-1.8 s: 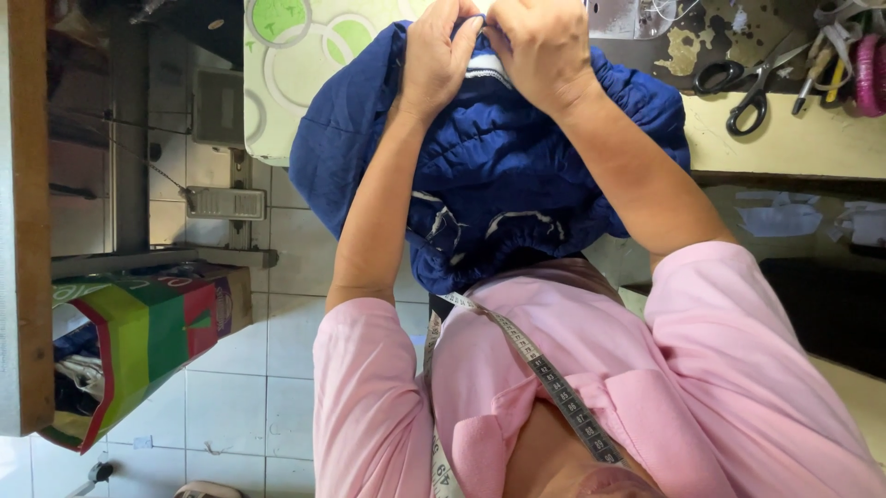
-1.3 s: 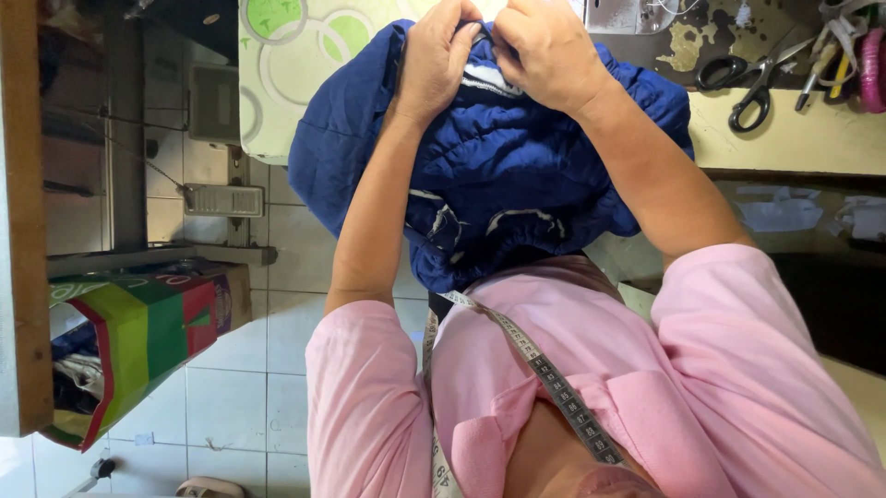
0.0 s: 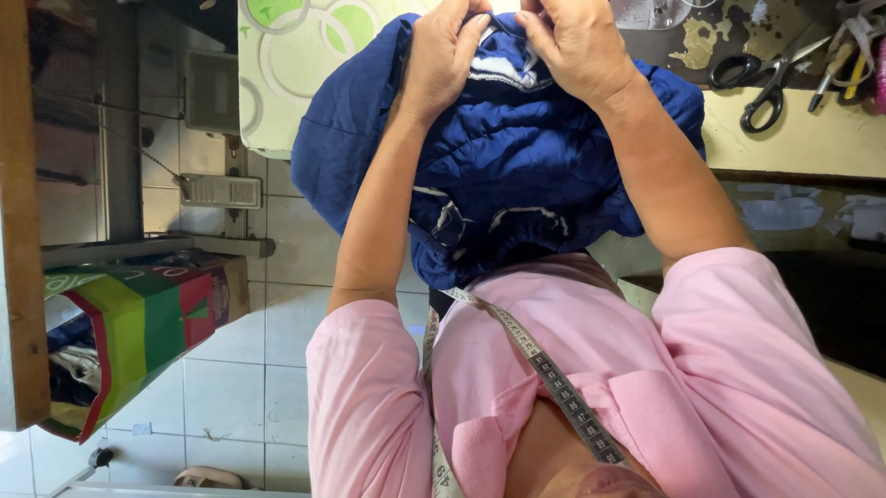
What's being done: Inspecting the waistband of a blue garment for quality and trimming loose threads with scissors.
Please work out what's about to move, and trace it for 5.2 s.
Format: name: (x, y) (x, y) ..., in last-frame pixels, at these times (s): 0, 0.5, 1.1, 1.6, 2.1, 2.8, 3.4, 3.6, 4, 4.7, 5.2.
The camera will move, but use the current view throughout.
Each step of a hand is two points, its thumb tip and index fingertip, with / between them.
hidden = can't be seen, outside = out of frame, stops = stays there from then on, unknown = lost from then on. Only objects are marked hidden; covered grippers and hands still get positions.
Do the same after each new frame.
left hand: (485, 16)/(489, 12) (486, 15)/(490, 14) (483, 30)/(496, 19) (497, 1)/(488, 31) outside/(508, 9) outside/(476, 27) outside/(489, 23) outside/(472, 27) outside/(486, 24) outside/(485, 27) (506, 5)/(479, 34)
right hand: (520, 15)/(528, 19) (516, 23)/(523, 30) outside/(557, 24) outside/(533, 22) (489, 12)/(494, 4) (504, 17)/(511, 29) outside/(530, 30) (518, 18)/(526, 40) outside/(514, 12) (507, 14)/(506, 24) (532, 52)/(528, 61)

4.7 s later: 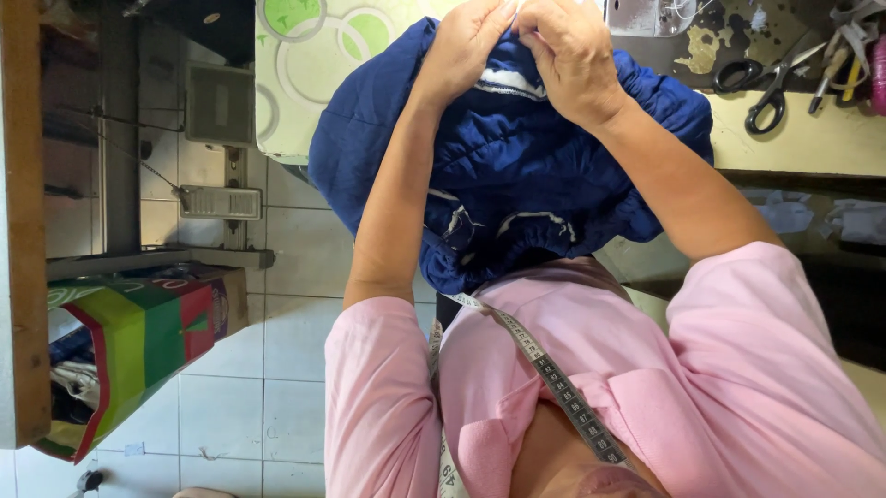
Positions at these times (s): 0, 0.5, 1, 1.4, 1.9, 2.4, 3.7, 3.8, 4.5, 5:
right hand: (523, 22)/(522, 32) (547, 58)/(543, 67) (529, 39)/(528, 35) (540, 38)/(543, 39) (556, 17)/(544, 27) (534, 28)/(549, 42) (545, 30)/(550, 19) (527, 50)/(538, 31) (517, 32)/(516, 46) (526, 36)/(529, 25)

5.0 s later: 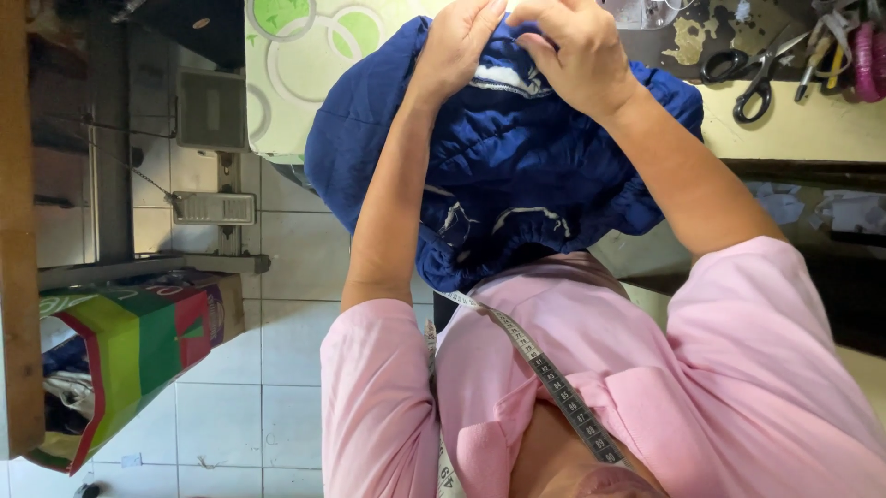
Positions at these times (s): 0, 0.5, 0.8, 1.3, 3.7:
left hand: (498, 1)/(488, 29) (501, 3)/(492, 35) (521, 22)/(496, 44) (519, 31)/outside outside
right hand: (517, 32)/(518, 21) (511, 19)/(515, 32) (552, 46)/(543, 60) outside/(556, 4) outside

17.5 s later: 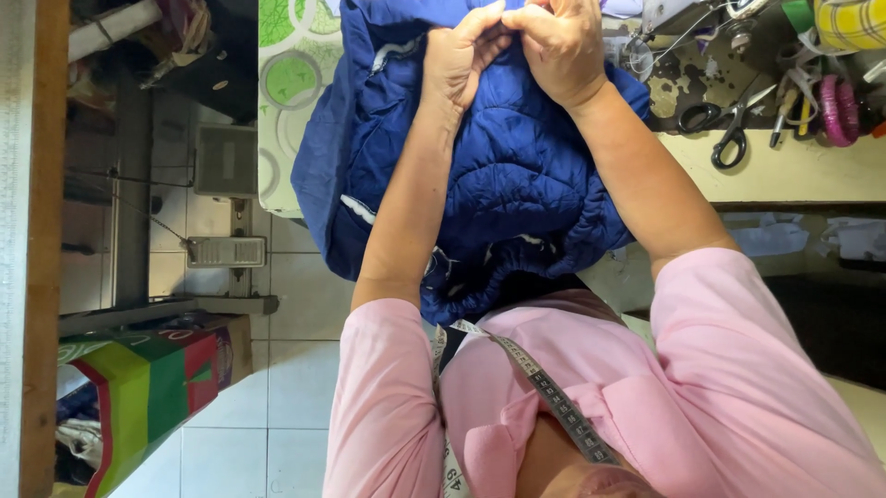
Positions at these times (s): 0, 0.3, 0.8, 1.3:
left hand: (499, 7)/(499, 2) (503, 18)/(494, 18) (504, 31)/(495, 34) (502, 29)/(501, 31)
right hand: (523, 12)/(510, 18) (521, 30)/(538, 18) unknown

